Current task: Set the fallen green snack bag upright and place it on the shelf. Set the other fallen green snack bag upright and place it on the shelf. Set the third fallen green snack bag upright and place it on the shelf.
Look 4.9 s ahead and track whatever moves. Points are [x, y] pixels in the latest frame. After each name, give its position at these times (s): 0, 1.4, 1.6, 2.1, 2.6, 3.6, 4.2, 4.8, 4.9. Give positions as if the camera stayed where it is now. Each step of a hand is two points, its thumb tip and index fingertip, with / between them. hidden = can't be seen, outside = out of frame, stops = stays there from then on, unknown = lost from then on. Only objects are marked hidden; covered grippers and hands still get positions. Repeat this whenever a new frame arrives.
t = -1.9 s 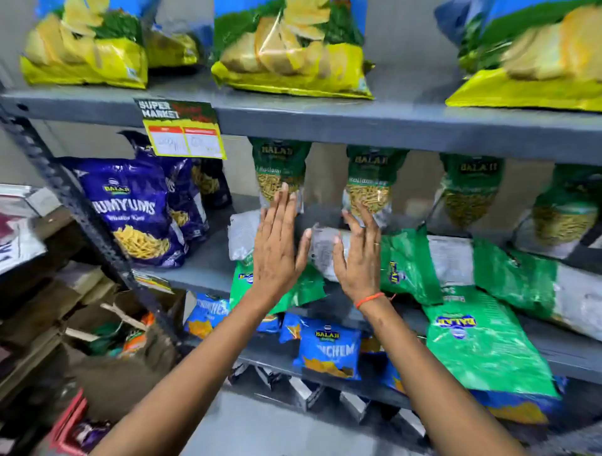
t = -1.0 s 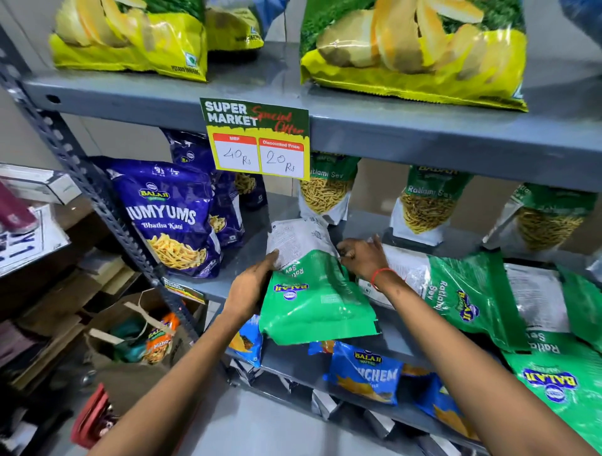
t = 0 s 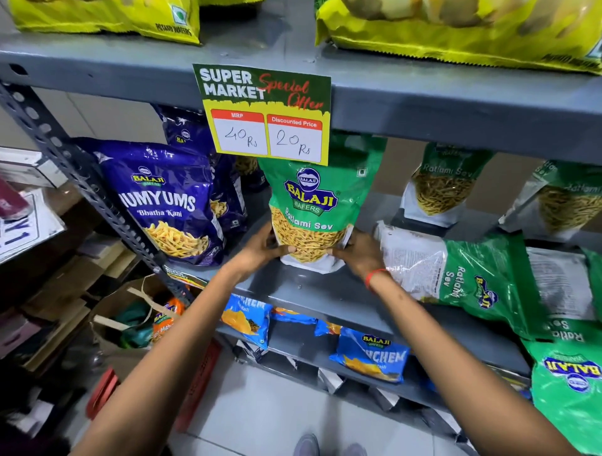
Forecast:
green Balaji Ratlami Sev bag: [456, 274] [442, 269] [446, 267] [470, 226] [465, 227] [480, 240] stops
green Balaji Ratlami Sev bag: [567, 343] [567, 343] [567, 343] [567, 343] [567, 343] [594, 353] outside outside outside
left hand: [294, 252]/[289, 223] [444, 311]/[447, 281] [437, 286]/[440, 261] [418, 220]/[433, 221] [439, 278]/[414, 250] [512, 323]/[532, 297] [589, 306]/[561, 288] [560, 286]/[538, 257] [564, 284]/[540, 257]
right hand: [329, 253]/[335, 238] [490, 252]/[492, 240] [517, 234]/[512, 233] [495, 263]/[483, 252] [464, 291]/[478, 258] outside outside outside outside

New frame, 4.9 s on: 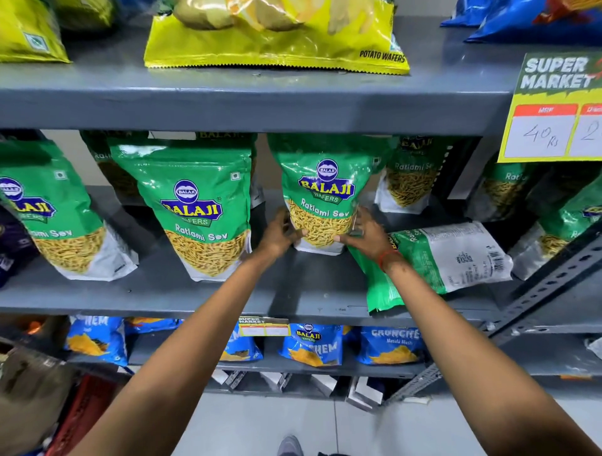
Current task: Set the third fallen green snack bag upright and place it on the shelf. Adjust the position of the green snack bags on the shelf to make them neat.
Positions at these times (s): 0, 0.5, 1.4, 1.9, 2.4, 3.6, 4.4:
green Balaji Ratlami Sev bag: [325, 194] [327, 214] stops
green Balaji Ratlami Sev bag: [437, 260] [437, 260] [428, 269] [415, 275] [435, 225] [423, 221] [435, 217]
left hand: [304, 236]/[293, 219] [308, 258]/[294, 242] [374, 274]/[388, 245] [399, 262]/[387, 262] [409, 208]/[422, 211] [423, 265]/[404, 237] [407, 218]/[406, 218]
right hand: [337, 241]/[351, 211] [338, 262]/[348, 231] [443, 291]/[442, 265] [476, 324]/[464, 306] [494, 231]/[515, 229] [465, 258]/[460, 248] [482, 235]/[471, 232]

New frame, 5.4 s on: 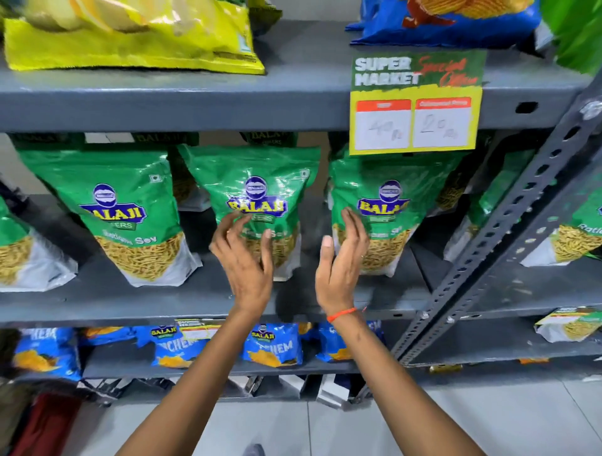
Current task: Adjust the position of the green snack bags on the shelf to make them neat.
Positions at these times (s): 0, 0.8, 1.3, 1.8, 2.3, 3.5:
green Balaji Ratlami Sev bag: [24, 246] [24, 246] [24, 246] [24, 246] [24, 246] [15, 219]
green Balaji Ratlami Sev bag: [120, 216] [120, 216] [120, 216] [147, 214] [136, 218] [148, 214]
green Balaji Ratlami Sev bag: [256, 210] [270, 213] [268, 218] stops
left hand: [266, 229]/[245, 217] [257, 257]/[242, 242] [142, 224]/[115, 215] [132, 267]/[124, 248] [108, 256]/[94, 238] outside
right hand: [329, 234]/[343, 210] [281, 247]/[307, 236] [201, 234]/[229, 201] [145, 259]/[179, 240] [136, 248]/[180, 232] [5, 276]/[46, 247]

